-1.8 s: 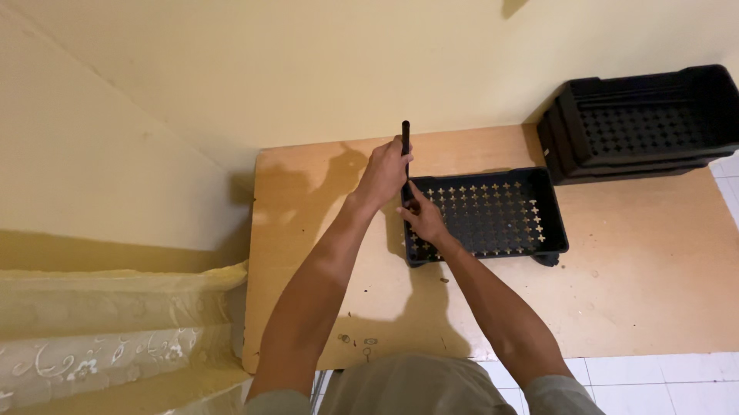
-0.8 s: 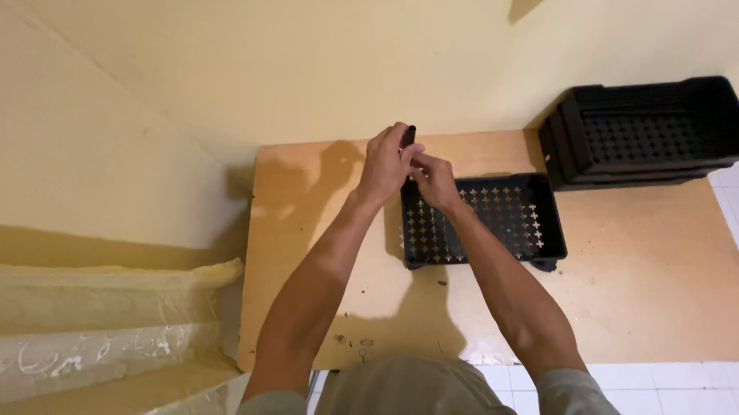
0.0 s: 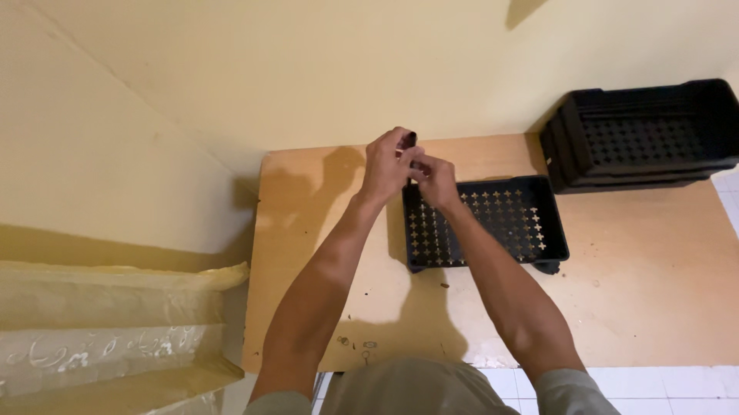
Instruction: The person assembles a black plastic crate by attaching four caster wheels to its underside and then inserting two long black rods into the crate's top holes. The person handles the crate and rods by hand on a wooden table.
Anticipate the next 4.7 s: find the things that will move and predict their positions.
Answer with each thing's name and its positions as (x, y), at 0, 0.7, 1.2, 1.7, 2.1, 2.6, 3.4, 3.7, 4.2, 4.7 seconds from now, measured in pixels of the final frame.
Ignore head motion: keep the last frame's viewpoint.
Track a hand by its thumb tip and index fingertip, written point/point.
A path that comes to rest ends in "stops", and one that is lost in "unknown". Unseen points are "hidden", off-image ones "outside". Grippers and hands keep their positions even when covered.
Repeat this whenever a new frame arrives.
black plastic crate with caster wheels: (485, 222) (485, 222) (485, 222) (485, 222) (485, 222) (485, 222) (485, 222) (479, 234) (470, 219) (472, 228)
left hand: (415, 149)/(414, 138) (414, 152)/(414, 143) (410, 148)/(412, 142) (414, 149)/(412, 147) (418, 151)/(408, 149) (422, 152)/(409, 151) (410, 155)/(408, 143) (401, 208)/(387, 189) (399, 233)/(397, 237) (391, 253)/(385, 248)
right hand: (410, 171)/(410, 162) (409, 175)/(412, 167) (408, 171)/(411, 168) (409, 173)/(410, 170) (410, 171)/(412, 162) (411, 170)/(410, 161) (415, 185)/(420, 164) (461, 225)/(472, 215) (472, 247)/(480, 219) (499, 263)/(503, 251)

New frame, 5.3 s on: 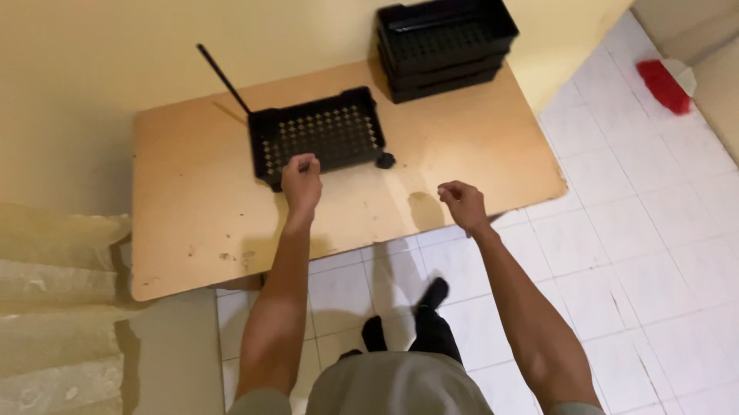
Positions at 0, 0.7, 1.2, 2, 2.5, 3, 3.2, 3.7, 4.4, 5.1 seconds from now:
long black rod: hidden hidden hidden hidden (441, 12) (445, 6) (433, 14) (437, 161) (445, 254) (377, 267)
left hand: (315, 160)/(312, 158) (462, 141)/(456, 139) (464, 111)/(458, 111) (475, 66)/(468, 70) (490, 108)/(482, 114) (498, 110)/(489, 115) (501, 111)/(491, 114) (487, 164)/(468, 170) (455, 249)/(442, 251) (375, 263)/(366, 265)
right hand: (440, 194)/(440, 194) (553, 160)/(549, 160) (549, 111)/(545, 113) (499, 10)/(496, 9) (465, 24)/(460, 17) (472, 18)/(468, 12) (469, 29)/(462, 16) (469, 147)/(460, 152) (455, 259)/(447, 258) (377, 252)/(369, 252)

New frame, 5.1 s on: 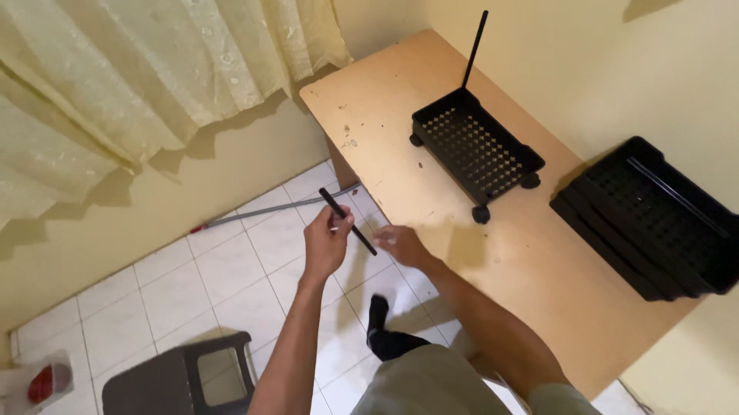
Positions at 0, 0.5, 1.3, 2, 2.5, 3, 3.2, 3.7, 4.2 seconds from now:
long black rod: (349, 221) (353, 129) (405, 50) (414, 43) (419, 45) (429, 64) stops
left hand: (350, 217)/(347, 212) (355, 135)/(352, 135) (414, 69)/(414, 65) (428, 73)/(430, 68) (432, 74)/(436, 70) (438, 69)/(439, 61) stops
right hand: (376, 243)/(375, 238) (405, 168)/(407, 167) (423, 142)/(432, 137) (421, 138)/(429, 133) (429, 142)/(432, 136) (428, 123)/(431, 121) stops

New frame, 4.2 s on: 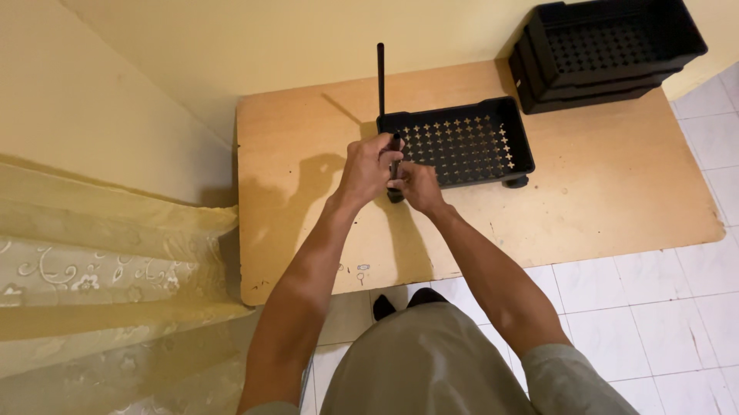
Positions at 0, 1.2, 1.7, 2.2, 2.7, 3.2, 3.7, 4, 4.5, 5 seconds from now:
black plastic crate with caster wheels: (457, 145) (457, 145) (457, 145) (457, 145) (457, 145) (452, 155) (452, 164) (451, 166) (446, 134) (453, 123)
long black rod: (395, 161) (391, 163) (383, 165) (383, 165) (382, 162) (416, 2) stops
left hand: (394, 148)/(397, 143) (400, 158)/(385, 153) (396, 161)/(393, 156) (400, 159)/(385, 163) (402, 159)/(392, 148) (412, 210)/(401, 209) (441, 203)/(397, 200) (430, 200)/(389, 188) (408, 150)/(381, 138) (413, 122)/(391, 104)
right hand: (392, 183)/(399, 179) (389, 186)/(390, 174) (389, 188)/(391, 179) (392, 185)/(390, 178) (391, 194)/(392, 182) (505, 196)/(507, 180) (509, 220)/(502, 205) (517, 206)/(513, 197) (508, 193)/(499, 181) (516, 168)/(512, 156)

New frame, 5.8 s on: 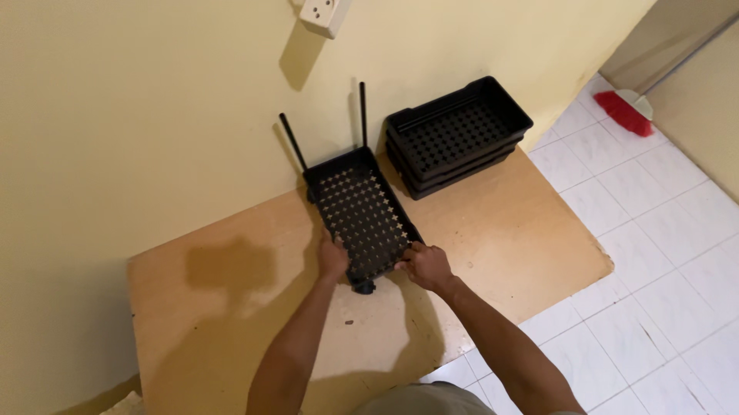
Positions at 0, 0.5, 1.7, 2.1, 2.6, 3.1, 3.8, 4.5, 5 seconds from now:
black plastic crate with caster wheels: (361, 214) (369, 208) (376, 191) stops
long black rod: hidden hidden hidden hidden hidden hidden (451, 117) (548, 258) (638, 371)
left hand: (337, 238)/(324, 223) (346, 232)/(327, 219) (503, 213)/(501, 212) (493, 168)/(488, 167) (496, 152)/(491, 153) (534, 184)/(525, 185) (554, 228)/(544, 230) (621, 250)/(597, 268) (688, 377)/(674, 382)
right hand: (397, 267)/(406, 263) (406, 260)/(411, 253) (570, 224)/(567, 223) (553, 164)/(549, 165) (505, 111)/(505, 111) (460, 121)/(452, 116) (474, 120)/(463, 115) (558, 232)/(550, 236) (614, 336)/(607, 343)

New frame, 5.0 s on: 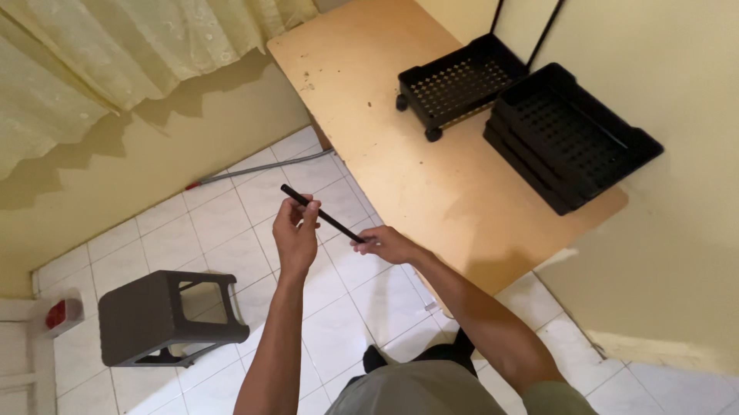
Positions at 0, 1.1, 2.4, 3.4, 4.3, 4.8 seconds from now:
black plastic crate with caster wheels: (464, 83) (464, 83) (411, 81) (403, 78) (387, 59) (387, 59)
long black rod: (324, 216) (310, 130) (331, 67) (353, 76) (363, 86) (364, 86)
left hand: (314, 203)/(311, 200) (309, 122)/(308, 121) (332, 64)/(330, 61) (354, 73)/(352, 71) (363, 69)/(362, 49) (363, 68)/(360, 63)
right hand: (361, 249)/(355, 245) (392, 142)/(393, 140) (407, 135)/(410, 132) (377, 134)/(376, 126) (366, 110)/(370, 103) (365, 104)/(369, 97)

